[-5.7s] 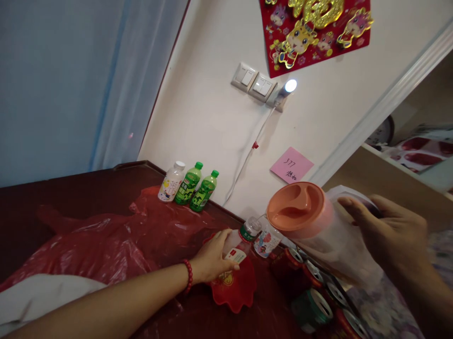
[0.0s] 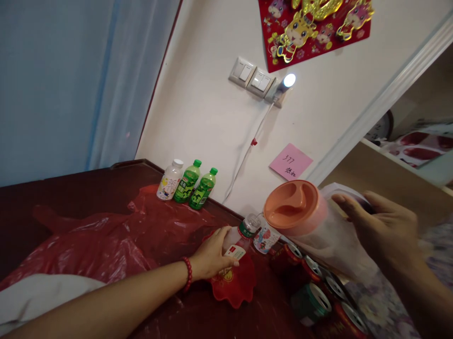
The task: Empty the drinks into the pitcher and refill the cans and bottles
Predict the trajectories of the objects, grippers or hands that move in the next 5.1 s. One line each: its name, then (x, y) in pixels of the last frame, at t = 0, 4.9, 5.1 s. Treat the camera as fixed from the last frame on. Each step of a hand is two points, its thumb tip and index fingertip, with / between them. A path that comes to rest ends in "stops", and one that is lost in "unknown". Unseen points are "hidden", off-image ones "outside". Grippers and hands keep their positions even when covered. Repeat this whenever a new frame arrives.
clear pitcher with orange lid: (323, 229) (304, 312) (304, 312)
right hand: (336, 196)/(352, 214) (256, 220)/(249, 212) (258, 220)/(248, 211)

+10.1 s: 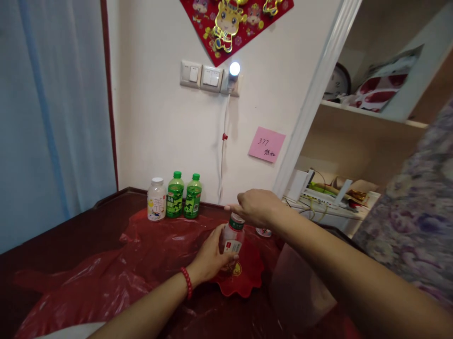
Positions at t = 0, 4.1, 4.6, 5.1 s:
clear bottle with green neck band: (232, 241) (258, 209) stops
green plastic bottle: (193, 198) (211, 201) (223, 197) (266, 220)
green bottle cap: (196, 176) (208, 183) (206, 170) (271, 211)
left hand: (236, 255)/(234, 229) (205, 201)/(206, 178) (215, 190)/(201, 174) (245, 233)/(242, 203)

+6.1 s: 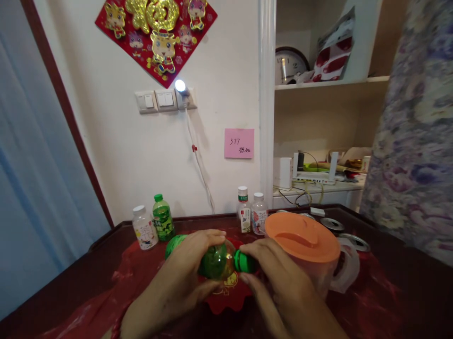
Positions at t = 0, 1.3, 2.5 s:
green plastic bottle: (207, 256) (217, 255) (217, 255)
left hand: (221, 277)/(226, 243) (223, 245)/(212, 222) (225, 261)/(219, 230)

